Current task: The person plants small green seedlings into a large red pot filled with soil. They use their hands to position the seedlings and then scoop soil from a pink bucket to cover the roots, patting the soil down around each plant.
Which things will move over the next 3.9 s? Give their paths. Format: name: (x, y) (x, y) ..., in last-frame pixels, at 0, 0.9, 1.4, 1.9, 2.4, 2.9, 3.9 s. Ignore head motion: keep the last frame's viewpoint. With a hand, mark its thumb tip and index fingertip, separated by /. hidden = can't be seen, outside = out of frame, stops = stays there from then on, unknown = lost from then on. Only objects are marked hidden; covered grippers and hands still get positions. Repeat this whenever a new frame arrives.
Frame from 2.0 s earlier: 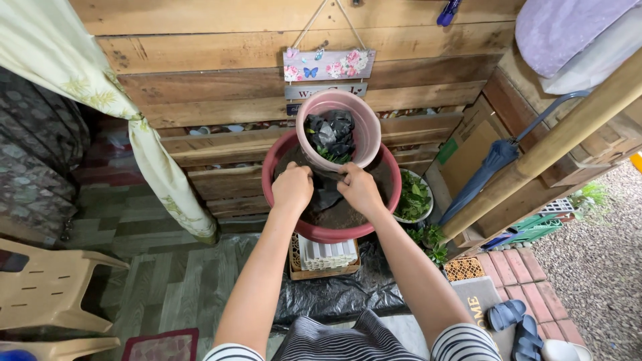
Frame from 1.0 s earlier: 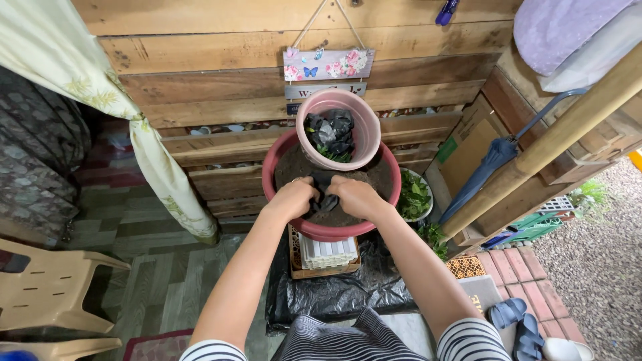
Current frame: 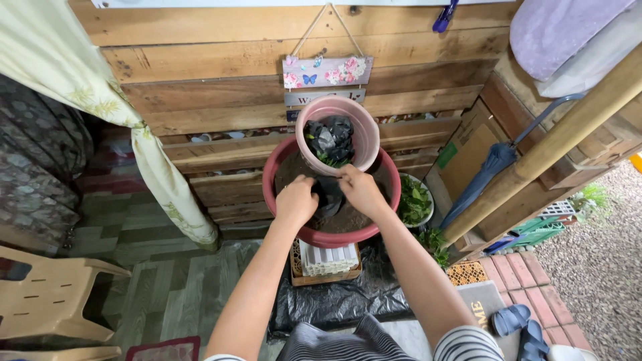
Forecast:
left hand: (313, 196)/(313, 187) (312, 190)/(301, 183) (312, 190)/(305, 180) (307, 185)/(299, 179) (295, 179)/(306, 171) (309, 186)/(311, 178) (320, 200)/(323, 179)
right hand: (342, 182)/(339, 173) (354, 177)/(353, 173) (325, 158)/(322, 159) (342, 159)/(337, 160) (338, 214)/(332, 180) (351, 183)/(354, 175) (332, 162)/(327, 165)

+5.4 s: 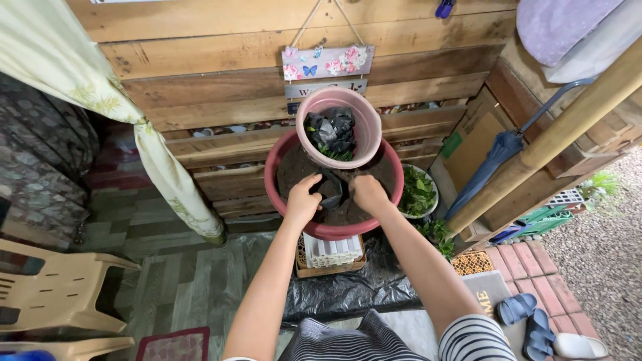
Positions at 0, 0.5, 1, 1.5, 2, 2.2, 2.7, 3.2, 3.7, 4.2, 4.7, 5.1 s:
left hand: (317, 197)/(322, 175) (325, 193)/(327, 173) (295, 185)/(296, 178) (297, 186)/(299, 183) (295, 185)/(298, 183) (296, 184)/(299, 182) (300, 184)/(303, 183) (303, 182)/(305, 184) stops
right hand: (358, 194)/(351, 191) (329, 184)/(323, 178) (358, 206)/(353, 187) (334, 225)/(343, 197) (355, 193)/(347, 187) (359, 215)/(349, 199) (359, 192)/(361, 189) (356, 191)/(356, 189) (361, 194)/(355, 191) (329, 192)/(327, 180) (354, 182)/(348, 180) (355, 206)/(351, 202)

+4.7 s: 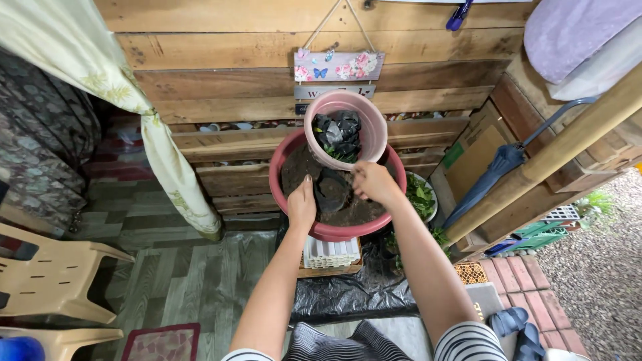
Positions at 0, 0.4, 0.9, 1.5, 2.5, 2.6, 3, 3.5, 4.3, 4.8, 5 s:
right hand: (358, 177)/(352, 175) (357, 201)/(353, 198) (333, 183)/(328, 175) (363, 210)/(363, 200) (332, 179)/(325, 166) (349, 175)/(343, 163) (352, 221)/(352, 190) (359, 186)/(354, 179) (356, 208)/(355, 200) (357, 206)/(353, 198) (361, 200)/(354, 194)

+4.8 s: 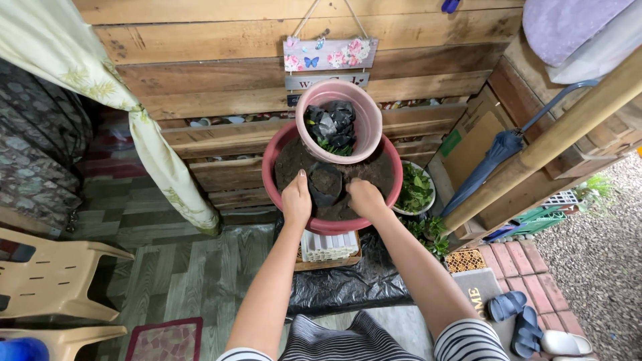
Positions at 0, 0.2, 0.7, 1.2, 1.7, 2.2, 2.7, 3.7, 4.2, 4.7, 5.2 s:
left hand: (302, 172)/(306, 174) (302, 172)/(305, 173) (296, 171)/(301, 176) (312, 169)/(303, 172) (312, 179)/(305, 175) (314, 178)/(305, 180) (296, 166)/(307, 159) (298, 167)/(311, 164) (301, 168)/(313, 165) stops
right hand: (354, 201)/(349, 193) (358, 195)/(350, 189) (332, 174)/(337, 163) (346, 170)/(347, 173) (341, 175)/(343, 181) (342, 208)/(346, 187) (339, 216)/(345, 195) (328, 207)/(325, 190) (346, 197)/(351, 172) (342, 208)/(347, 196) (347, 203)/(350, 198)

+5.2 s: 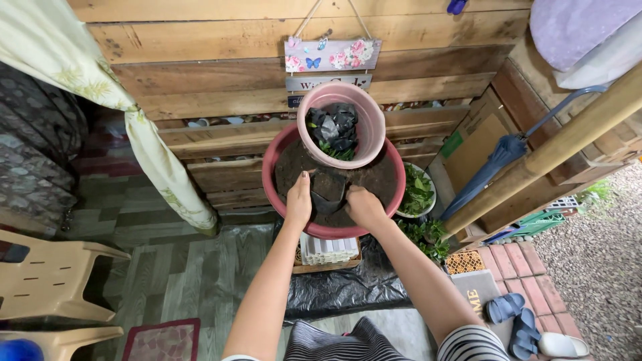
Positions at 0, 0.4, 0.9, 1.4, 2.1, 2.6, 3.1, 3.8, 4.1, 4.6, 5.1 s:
right hand: (349, 208)/(351, 202) (356, 192)/(354, 184) (365, 159)/(362, 146) (358, 200)/(354, 191) (339, 184)/(328, 170) (338, 180)/(329, 173) (339, 184)/(344, 183) (347, 213)/(351, 193) (358, 206)/(354, 202) (340, 184)/(336, 175) (343, 189)/(329, 185)

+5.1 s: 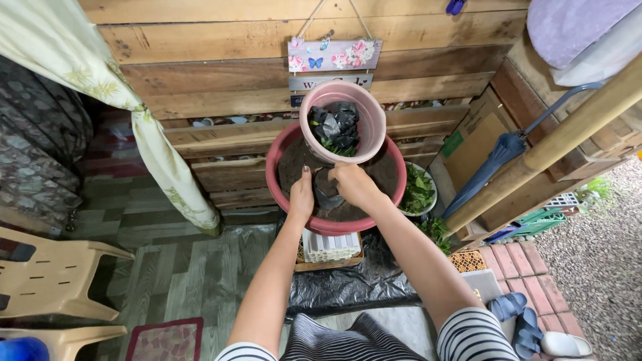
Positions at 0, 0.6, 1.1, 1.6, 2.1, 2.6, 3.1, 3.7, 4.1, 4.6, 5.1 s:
left hand: (305, 168)/(321, 171) (306, 168)/(317, 169) (308, 165)/(315, 175) (307, 165)/(316, 176) (312, 166)/(304, 174) (310, 166)/(303, 170) (311, 171)/(306, 172) (339, 202)/(303, 150) (338, 203)/(305, 149) (337, 204)/(306, 150) (338, 204)/(329, 167)
right hand: (343, 183)/(330, 179) (334, 176)/(327, 163) (346, 210)/(346, 172) (357, 177)/(352, 171) (343, 173)/(357, 177) (343, 167)/(349, 173) (347, 171)/(349, 178) (350, 206)/(351, 187) (357, 191)/(354, 187) (332, 179)/(325, 168) (358, 182)/(354, 173)

